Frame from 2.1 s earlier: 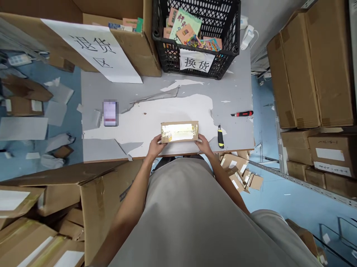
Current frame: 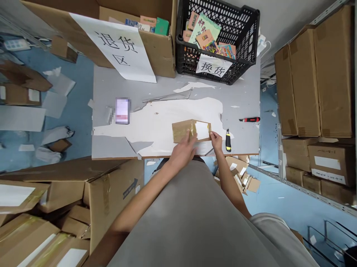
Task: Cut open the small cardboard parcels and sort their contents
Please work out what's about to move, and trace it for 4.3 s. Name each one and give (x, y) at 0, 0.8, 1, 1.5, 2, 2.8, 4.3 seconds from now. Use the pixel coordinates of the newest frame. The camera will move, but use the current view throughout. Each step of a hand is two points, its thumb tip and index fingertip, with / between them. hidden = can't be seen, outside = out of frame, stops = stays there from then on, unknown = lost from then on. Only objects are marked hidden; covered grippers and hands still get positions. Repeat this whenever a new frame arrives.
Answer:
small taped cardboard parcel: (191, 131) (163, 137) (165, 135) (182, 133) (182, 135) (185, 127) (184, 136)
yellow and black utility knife: (228, 141) (228, 141) (228, 141) (228, 141) (228, 141) (228, 141) (203, 130)
left hand: (195, 147)/(196, 134) (147, 135)/(145, 129) (146, 136)/(144, 131) (168, 138)/(164, 134) (168, 147)/(165, 144) (170, 120)/(168, 122) (171, 138)/(172, 132)
right hand: (210, 131)/(207, 132) (155, 149)/(155, 138) (161, 146)/(162, 136) (197, 138)/(198, 137) (198, 144)/(197, 144) (202, 122)/(202, 126) (200, 132)/(201, 129)

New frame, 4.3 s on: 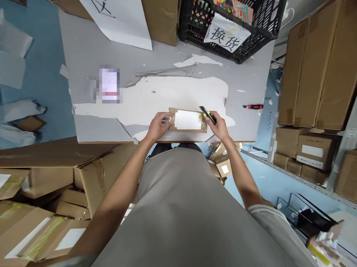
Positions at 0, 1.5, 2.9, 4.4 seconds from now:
yellow and black utility knife: (209, 116) (186, 123) (233, 124) (227, 129)
left hand: (173, 122)/(173, 116) (174, 123)/(175, 115) (174, 119)/(170, 113) (183, 120)/(177, 116)
right hand: (206, 118)/(205, 114) (187, 123)/(180, 118) (232, 127)/(225, 125) (225, 130)/(217, 128)

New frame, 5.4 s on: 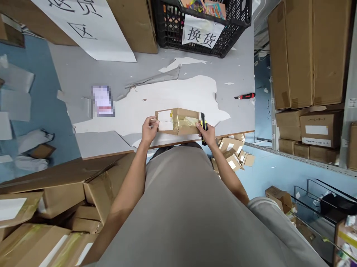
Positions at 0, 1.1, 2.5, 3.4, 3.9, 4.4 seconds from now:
yellow and black utility knife: (204, 126) (169, 137) (167, 137) hidden hidden (202, 128)
left hand: (160, 120)/(157, 117) (166, 122)/(166, 116) (166, 122)/(165, 117) (165, 123)/(165, 119) (166, 122)/(164, 119) (169, 134)/(160, 120)
right hand: (196, 122)/(200, 129) (167, 140)/(168, 128) (165, 140)/(168, 129) (169, 144)/(169, 136) (171, 147)/(169, 141) (199, 130)/(197, 127)

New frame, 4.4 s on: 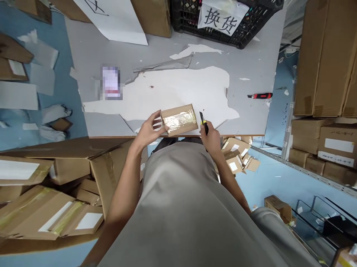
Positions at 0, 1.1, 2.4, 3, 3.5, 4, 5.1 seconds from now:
small taped cardboard parcel: (179, 120) (179, 116) (164, 121) (187, 116) (186, 120) stops
yellow and black utility knife: (205, 124) (198, 120) (198, 123) (212, 120) (182, 122) (189, 121) (215, 120)
left hand: (169, 125)/(162, 110) (195, 121)/(197, 115) (162, 130)/(164, 117) (171, 118)/(169, 110) (171, 124)/(171, 116) (172, 123)/(171, 115) (171, 121)/(168, 115)
right hand: (201, 125)/(200, 123) (198, 124)/(199, 114) (196, 119)/(194, 120) (210, 117)/(208, 120) (181, 124)/(176, 119) (184, 123)/(177, 118) (216, 121)/(209, 119)

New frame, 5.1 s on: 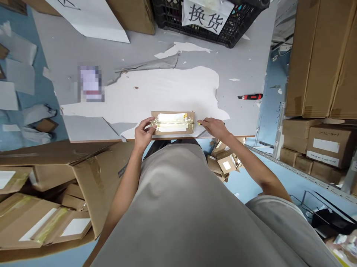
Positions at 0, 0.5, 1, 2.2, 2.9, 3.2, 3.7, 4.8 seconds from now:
small taped cardboard parcel: (173, 123) (164, 123) (177, 117) (173, 118) (171, 118) (173, 119) (174, 119) (178, 121)
yellow and black utility knife: (204, 123) (200, 125) (201, 118) (161, 126) (160, 124) (159, 128) (162, 126) (164, 133)
left hand: (157, 125)/(154, 118) (143, 122)/(140, 118) (162, 120)/(161, 116) (164, 110)/(164, 106) (161, 111)/(161, 106) (161, 111)/(163, 107) (163, 112)/(162, 108) (166, 115)/(165, 112)
right hand: (205, 124)/(198, 122) (191, 121)/(194, 123) (190, 116)/(194, 119) (158, 128)/(164, 118) (156, 127)/(163, 118) (157, 132)/(163, 127) (159, 129)/(166, 120) (166, 137)/(169, 131)

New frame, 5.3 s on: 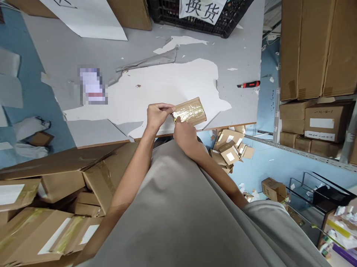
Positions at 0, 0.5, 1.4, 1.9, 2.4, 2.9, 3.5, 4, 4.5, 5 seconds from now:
yellow and black utility knife: (177, 122) (188, 120) (207, 118) (204, 117) (205, 118) (205, 118) (204, 116) (202, 118) (210, 117) (206, 116)
left hand: (177, 109)/(174, 107) (177, 109)/(175, 108) (186, 110)/(173, 101) (186, 112)/(180, 100) (186, 112)/(183, 102) (188, 110)/(184, 102) (184, 108)/(181, 101) (184, 107)/(179, 100) stops
right hand: (181, 126)/(179, 120) (183, 135)/(180, 132) (205, 119)/(204, 112) (205, 119)/(206, 113) (207, 121)/(208, 117) (207, 121)/(207, 118) (205, 118)/(204, 116) (204, 124)/(203, 122) (210, 118)/(209, 114) (203, 117)/(203, 117)

